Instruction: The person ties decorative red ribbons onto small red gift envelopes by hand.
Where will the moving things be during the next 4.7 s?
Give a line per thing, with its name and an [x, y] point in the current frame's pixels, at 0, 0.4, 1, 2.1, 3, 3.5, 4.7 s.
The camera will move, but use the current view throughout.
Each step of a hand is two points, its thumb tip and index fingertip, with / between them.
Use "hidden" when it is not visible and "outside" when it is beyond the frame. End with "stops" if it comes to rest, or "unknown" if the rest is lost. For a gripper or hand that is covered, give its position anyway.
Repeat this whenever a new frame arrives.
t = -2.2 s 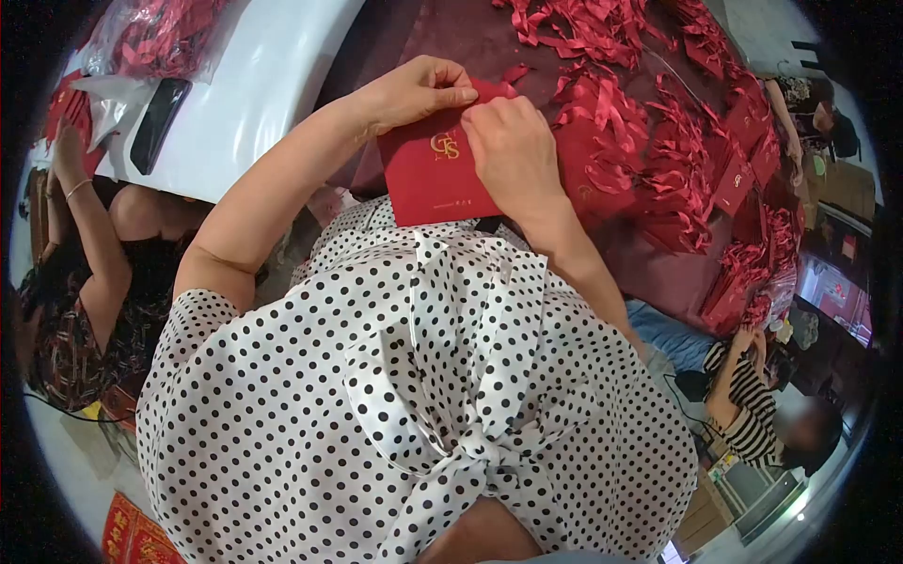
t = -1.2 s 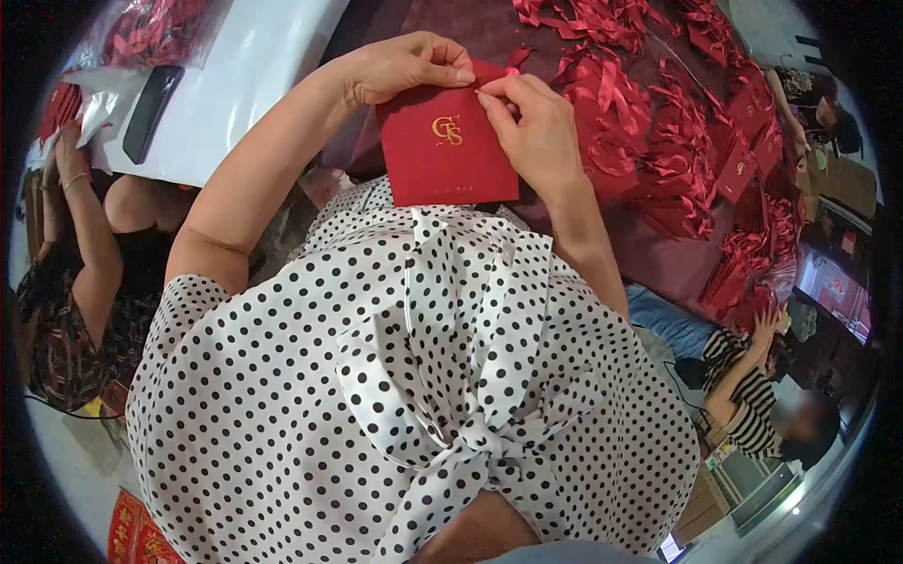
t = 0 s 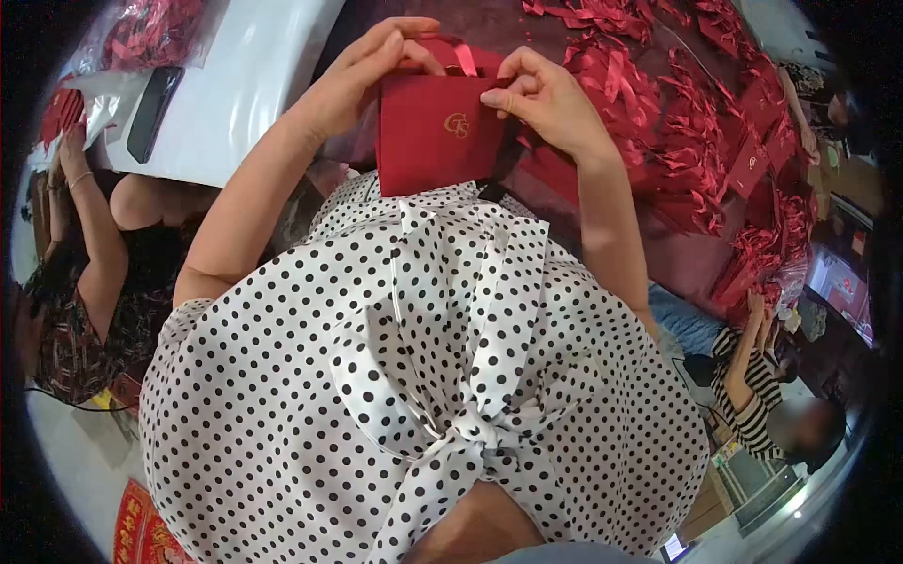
red paper gift bag with gold logo: [442, 134] [428, 130] [437, 152] [424, 150] [384, 160] [408, 162] [434, 115]
red satin ribbon: [464, 59] [520, 130] [446, 89] [425, 98] [429, 66] [411, 18] [426, 34]
left hand: [408, 41]/[435, 26] [401, 79]/[393, 51] [437, 83]/[436, 90] [417, 80]/[417, 87] [373, 135]/[377, 125] [409, 131]/[415, 117] [421, 65]/[401, 41]
right hand: [486, 101]/[502, 85] [570, 203]/[576, 179] [459, 108]/[458, 97] [430, 102]/[437, 99] [389, 145]/[410, 122] [414, 150]/[444, 123] outside/[423, 35]

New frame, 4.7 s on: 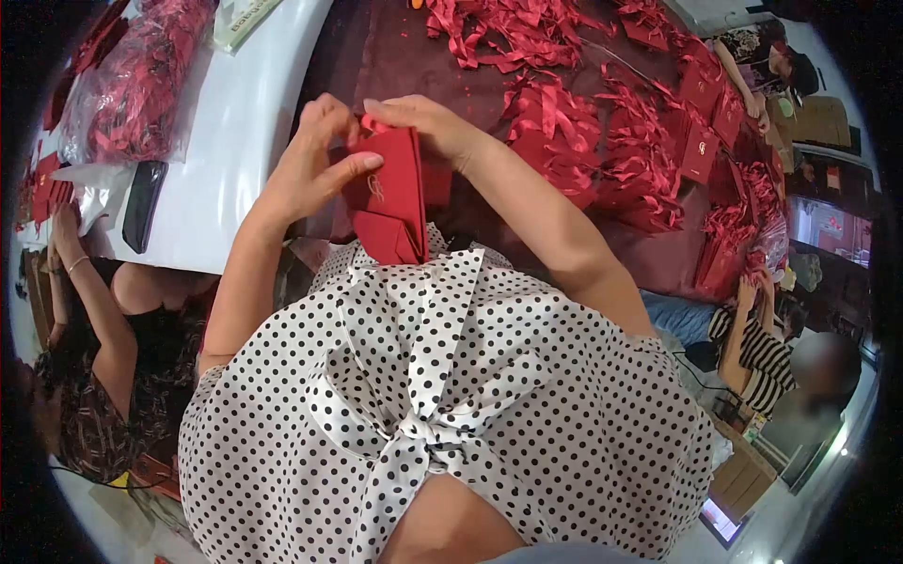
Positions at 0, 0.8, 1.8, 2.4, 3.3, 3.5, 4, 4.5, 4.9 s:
red paper gift bag with gold logo: [389, 195] [379, 177] [381, 183] [386, 202] [386, 204] [389, 205] [395, 206] [406, 212] [405, 214]
red satin ribbon: [370, 124] [351, 113] [372, 116] hidden hidden hidden hidden hidden hidden
red satin ribbon: hidden [504, 60] [448, 118] [415, 165] [400, 145] [404, 142] [401, 140] [387, 142] [378, 143]
left hand: [371, 154]/[351, 134] [356, 127]/[354, 134] [374, 130]/[377, 130] [388, 146]/[392, 145] [394, 144]/[387, 149] [398, 145]/[393, 149] [399, 143]/[393, 150] [390, 150]/[394, 160] [396, 151]/[401, 148]
right hand: [371, 92]/[368, 123] [494, 47]/[502, 44] [489, 113]/[474, 104] [413, 144]/[399, 132] [403, 156]/[413, 143] [404, 157]/[417, 147] [399, 156]/[413, 141] [404, 175]/[416, 144] [409, 186]/[426, 147]

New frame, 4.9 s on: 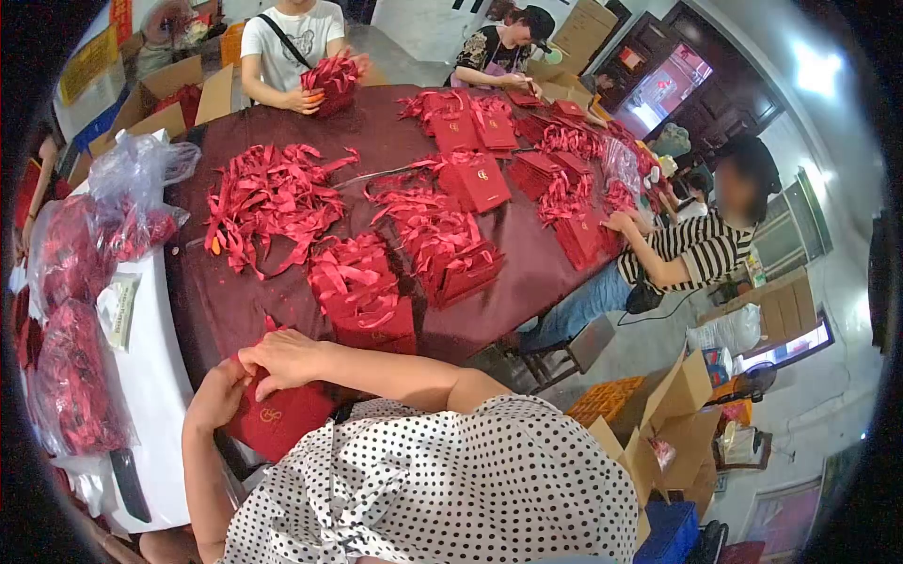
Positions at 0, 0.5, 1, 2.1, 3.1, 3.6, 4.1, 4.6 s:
red satin ribbon: [237, 380] [234, 384] [239, 369] hidden [252, 380] [256, 375] hidden hidden
left hand: [246, 380]/[248, 376] [214, 378]/[210, 387] [243, 424]/[234, 421] [211, 398]/[221, 406] [242, 392]/[252, 398] [247, 392]/[250, 397] [254, 388]/[253, 392] [232, 388]/[237, 390]
right hand: [263, 399]/[257, 368] [267, 409]/[263, 383] [262, 390]/[260, 368] [295, 376]/[282, 365] [262, 383]/[257, 379] [264, 395]/[264, 388] [257, 396]/[261, 392] [242, 394]/[246, 386]

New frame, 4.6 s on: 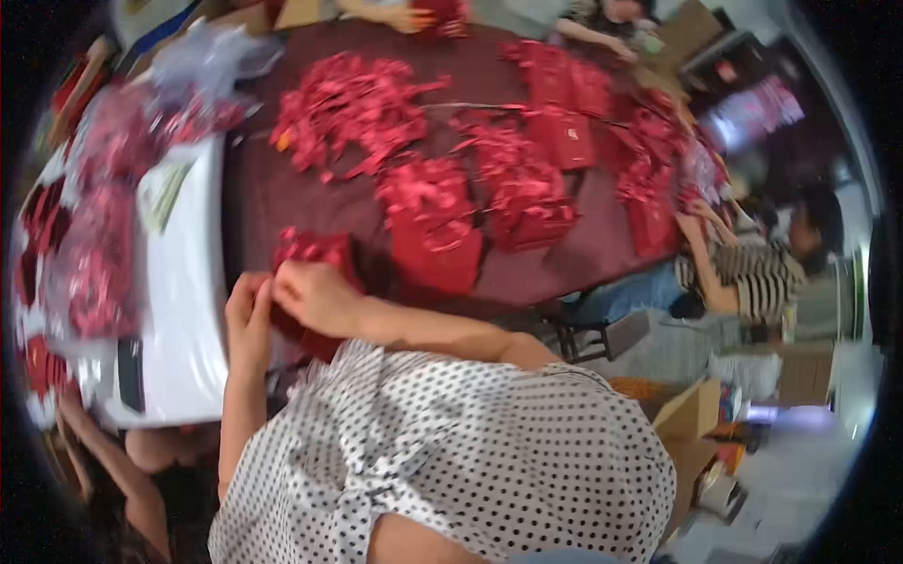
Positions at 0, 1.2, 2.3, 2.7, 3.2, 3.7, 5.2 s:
red paper gift bag with gold logo: [313, 336] [296, 320] [440, 272] [433, 252] [403, 245] [403, 245] hidden
red paper gift bag with gold logo: hidden hidden [320, 270] [320, 270] [320, 270] [329, 268] [289, 283]
left hand: [268, 283]/[274, 286] [258, 285]/[269, 273] [396, 264]/[393, 249] [411, 277]/[397, 257] [289, 294]/[293, 294] [324, 275]/[297, 228] [301, 259]/[312, 236]
right hand: [279, 291]/[285, 284] [299, 309]/[311, 288] [463, 271]/[487, 230] [442, 269]/[470, 237] [456, 192]/[460, 190] [340, 179]/[339, 175] [320, 281]/[318, 269]

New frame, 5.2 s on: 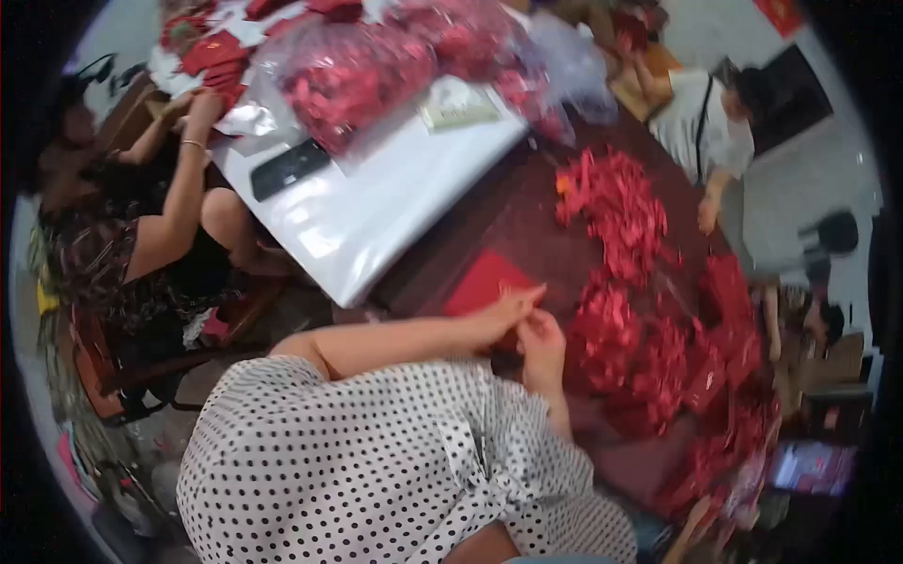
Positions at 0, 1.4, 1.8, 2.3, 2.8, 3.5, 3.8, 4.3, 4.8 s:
red paper gift bag with gold logo: [490, 292] [470, 322] [471, 320] [467, 320] [470, 321] [476, 319] [479, 318] [481, 321] [488, 315]
red satin ribbon: hidden [485, 340] [489, 338] [488, 339] [494, 342] [502, 311] [509, 287] [513, 317] [564, 343]
left hand: [528, 297]/[540, 286] [501, 309]/[497, 305] [503, 305]/[501, 303] [504, 301]/[499, 299] [500, 302]/[504, 306] [497, 262]/[493, 270] [487, 268]/[488, 270] [487, 298]/[485, 288] [504, 277]/[489, 276]
right hand: [519, 322]/[523, 312] [516, 317]/[513, 316] [509, 317]/[510, 317] [502, 311]/[510, 311] [504, 314]/[515, 306] [504, 317]/[521, 300] [509, 317]/[524, 300] [509, 329]/[519, 313] [579, 371]/[586, 357]

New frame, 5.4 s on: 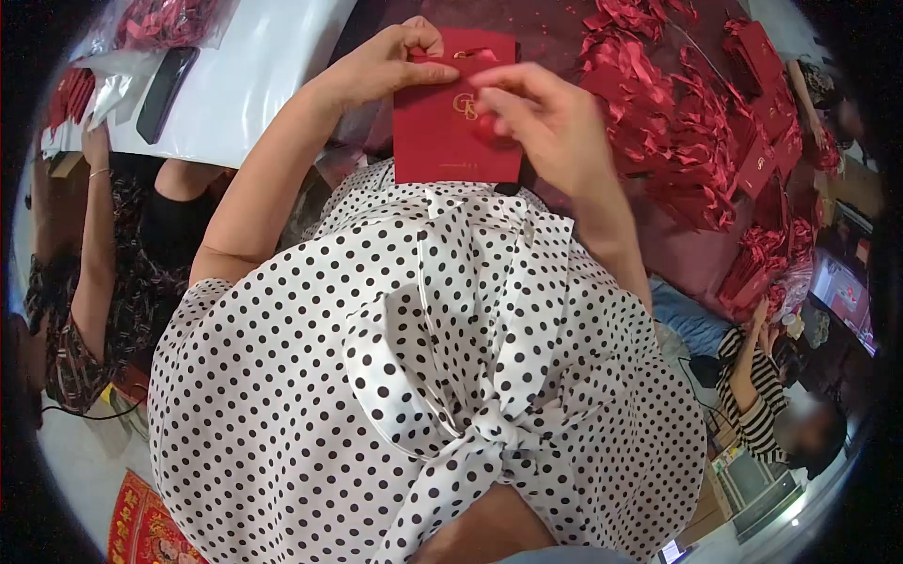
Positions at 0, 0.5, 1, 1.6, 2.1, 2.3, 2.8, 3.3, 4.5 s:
red paper gift bag with gold logo: [451, 121] [440, 124] [440, 126] [427, 120] [420, 132] [415, 134] [444, 120] [416, 92] [495, 109]
red satin ribbon: [487, 121] [480, 130] [477, 130] [441, 67] [416, 67] [404, 67] [482, 48] outside [525, 34]
left hand: [448, 76]/[433, 68] [426, 51]/[442, 59] [435, 53]/[439, 63] [434, 44]/[426, 52] [405, 82]/[411, 84] [414, 96]/[418, 85] outside [446, 20]/outside [522, 64]/[505, 57]
right hand: [490, 97]/[489, 83] [459, 80]/[453, 79] [451, 86]/[449, 85] [439, 79]/[455, 69] [430, 102]/[444, 78] [438, 111]/[456, 90] [458, 138]/[503, 108] outside [671, 39]/[671, 13]

